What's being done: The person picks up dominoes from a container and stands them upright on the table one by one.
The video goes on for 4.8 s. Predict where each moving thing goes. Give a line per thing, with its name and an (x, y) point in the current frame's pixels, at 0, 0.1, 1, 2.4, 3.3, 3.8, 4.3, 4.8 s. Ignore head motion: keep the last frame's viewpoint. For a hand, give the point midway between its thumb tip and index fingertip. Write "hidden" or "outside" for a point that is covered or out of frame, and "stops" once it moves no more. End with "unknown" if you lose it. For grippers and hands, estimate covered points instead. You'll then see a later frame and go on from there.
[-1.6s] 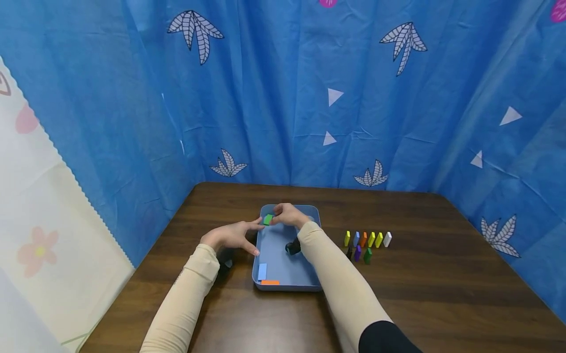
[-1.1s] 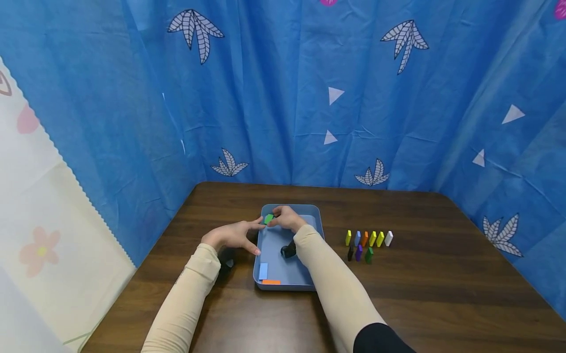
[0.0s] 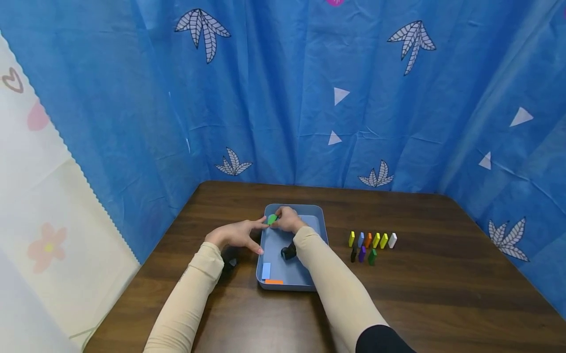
green domino: (272, 220) (273, 218) (277, 215) (308, 216) (347, 218) (367, 227) (380, 236) (384, 243)
right hand: (272, 222) (273, 221) (282, 217) (311, 212) (351, 215) (370, 224) (383, 232) (385, 242)

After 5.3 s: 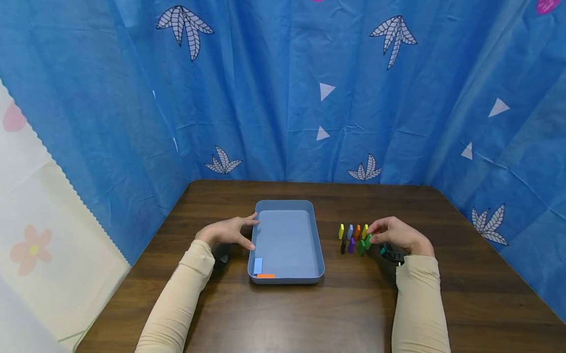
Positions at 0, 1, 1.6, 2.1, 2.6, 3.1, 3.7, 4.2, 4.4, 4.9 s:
right hand: (370, 240) (369, 245) (366, 216) (308, 216) (270, 234) (260, 251) (255, 265) (256, 269) (256, 269) (257, 263)

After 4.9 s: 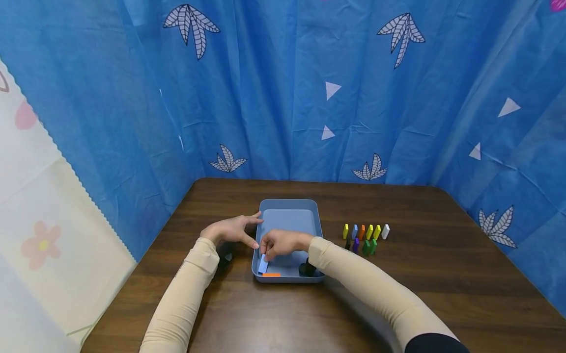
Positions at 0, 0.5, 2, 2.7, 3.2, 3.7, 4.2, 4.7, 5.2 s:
light blue domino: (263, 265) (263, 264) (295, 234) (341, 218) (357, 219) (375, 227) (385, 236) (384, 243) (380, 246)
right hand: (262, 261) (261, 265) (294, 231) (344, 214) (358, 214) (379, 223) (388, 235) (386, 243) (383, 245)

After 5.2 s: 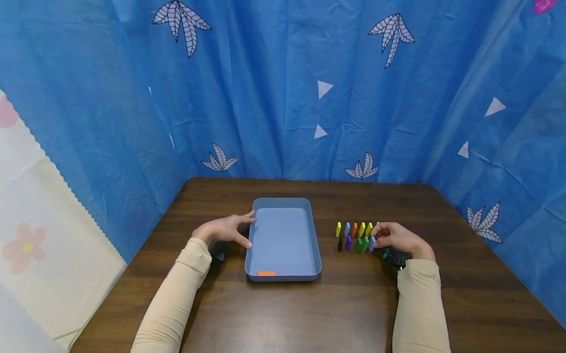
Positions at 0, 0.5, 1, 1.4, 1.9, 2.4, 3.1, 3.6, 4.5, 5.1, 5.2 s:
orange domino: (266, 274) (266, 274) (266, 274) (266, 274) (266, 274) (266, 274) (266, 274) (268, 274) (271, 275) (280, 273) (281, 273)
right hand: (375, 243) (379, 238) (373, 219) (341, 218) (287, 244) (266, 267) (267, 280) (268, 279) (271, 279) stops

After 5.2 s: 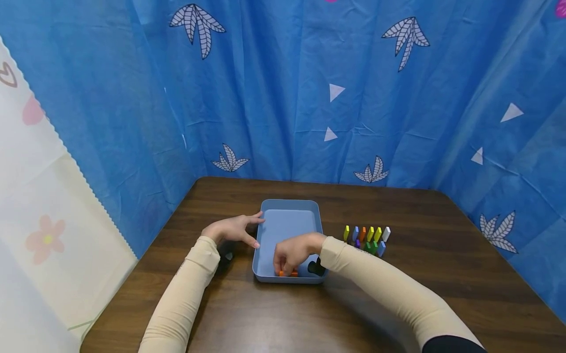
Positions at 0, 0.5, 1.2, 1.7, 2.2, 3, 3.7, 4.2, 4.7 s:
orange domino: (288, 274) (290, 273) (298, 250) (321, 236) (360, 226) (397, 232) (394, 247) (391, 248) (390, 249)
right hand: (281, 280) (281, 279) (291, 255) (317, 241) (358, 224) (399, 231) (396, 247) (393, 248) (392, 251)

